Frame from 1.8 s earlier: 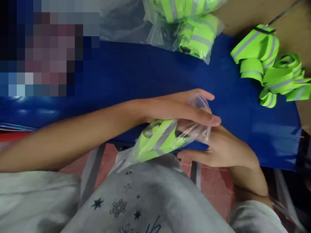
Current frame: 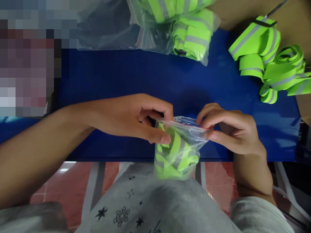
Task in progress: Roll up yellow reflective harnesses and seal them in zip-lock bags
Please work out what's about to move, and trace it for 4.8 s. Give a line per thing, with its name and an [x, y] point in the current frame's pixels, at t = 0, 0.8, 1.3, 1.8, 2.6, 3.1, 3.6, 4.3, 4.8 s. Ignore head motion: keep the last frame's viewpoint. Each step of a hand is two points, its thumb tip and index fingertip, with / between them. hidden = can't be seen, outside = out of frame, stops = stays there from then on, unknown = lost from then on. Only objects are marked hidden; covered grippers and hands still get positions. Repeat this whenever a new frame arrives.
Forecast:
zip-lock bag with yellow harness: [177, 149] [179, 157] [176, 158] [172, 151] [166, 150] [166, 152] [175, 142] [172, 135] [170, 132]
left hand: [174, 140]/[168, 137] [192, 148]/[191, 109] [194, 152]/[198, 120] [190, 119]/[189, 125] [188, 111]/[191, 115] [186, 112]/[194, 120] [192, 124]/[190, 107] [182, 116]/[181, 109] [176, 108]/[179, 108]
right hand: [203, 140]/[199, 132] [186, 132]/[183, 126] [190, 128]/[187, 131] [200, 131]/[186, 123] [177, 149]/[176, 144] [179, 147]/[174, 140] [192, 144]/[180, 142] [202, 125]/[197, 112] [200, 123]/[206, 125]

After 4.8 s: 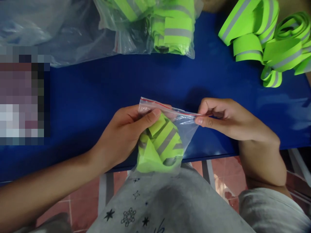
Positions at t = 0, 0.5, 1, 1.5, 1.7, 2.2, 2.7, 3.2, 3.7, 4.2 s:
zip-lock bag with yellow harness: [162, 137] [155, 135] [159, 135] [161, 139] [163, 139] [167, 144] [172, 151] [175, 161] [172, 168] [185, 144]
left hand: [165, 111]/[170, 110] [159, 101]/[164, 104] [161, 103]/[166, 104] [163, 106]/[168, 108] [165, 107]/[171, 110] [172, 114]/[177, 115] [180, 125]/[185, 117] [185, 137]/[181, 108] [193, 146]/[183, 107] [187, 168]/[187, 118]
right hand: [193, 125]/[202, 124] [194, 120]/[200, 117] [189, 117]/[198, 117] [188, 118]/[193, 120] [187, 119]/[192, 121] [185, 123]/[191, 124] [181, 127]/[186, 126] [179, 133]/[183, 134] [173, 136]/[173, 137] [205, 104]/[202, 106]

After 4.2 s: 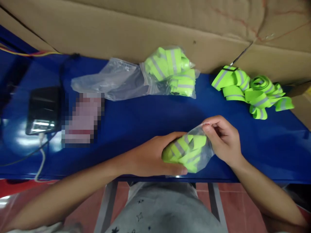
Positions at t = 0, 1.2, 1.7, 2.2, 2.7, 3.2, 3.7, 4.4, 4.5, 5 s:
zip-lock bag with yellow harness: [189, 151] [223, 89] stops
yellow reflective harness with black buckle: [266, 96] [266, 96] [259, 99] outside [298, 181] [194, 147] [167, 132] [166, 147] [164, 147] [166, 153]
left hand: [190, 174]/[191, 137] [187, 146]/[192, 141] [181, 138]/[188, 141] [180, 139]/[187, 143] outside/[262, 128] [189, 170]/[199, 142] [189, 161]/[198, 136] [177, 175]/[178, 149] [173, 175]/[175, 151] [175, 190]/[177, 162]
right hand: [202, 127]/[201, 129] [252, 98]/[273, 81] [247, 95]/[260, 83] outside unknown

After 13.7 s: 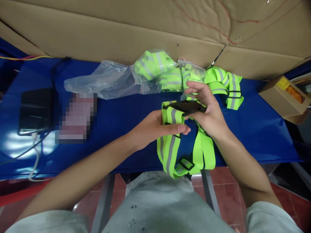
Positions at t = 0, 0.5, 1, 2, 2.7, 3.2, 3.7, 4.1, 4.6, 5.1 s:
yellow reflective harness with black buckle: [185, 133] [173, 129] [173, 133] [169, 130] [164, 127] [164, 97] [185, 97] [170, 135] [168, 129] [168, 133]
left hand: [190, 128]/[187, 122] [161, 98]/[165, 104] [167, 104]/[174, 105] [178, 121]/[174, 108] [178, 123]/[176, 103] [174, 128]/[180, 118] [195, 129]/[199, 125] [182, 133]/[187, 130] [176, 120]/[183, 123] [181, 130]/[186, 125]
right hand: [185, 112]/[185, 86] [205, 97]/[172, 110] [186, 102]/[173, 109] [177, 113]/[172, 113] [160, 114]/[162, 100] [172, 79]/[171, 48] unknown

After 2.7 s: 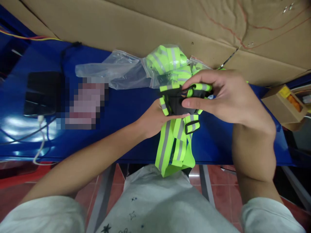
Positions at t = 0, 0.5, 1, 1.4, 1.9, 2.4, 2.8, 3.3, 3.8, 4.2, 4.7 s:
yellow reflective harness with black buckle: [179, 120] [191, 88] [206, 92] [181, 129] [179, 123] [179, 127] [178, 131] [178, 129] [184, 127] [182, 129] [185, 127]
left hand: [193, 117]/[190, 98] [200, 117]/[198, 111] [213, 122]/[214, 120] [194, 127]/[197, 125] [189, 114]/[194, 119] [194, 125]/[196, 121] [186, 117]/[200, 130] [186, 121]/[195, 122] [190, 123]/[199, 125] [193, 119]/[200, 123] [194, 128]/[200, 132]
right hand: [179, 106]/[180, 94] [207, 70]/[206, 42] unknown

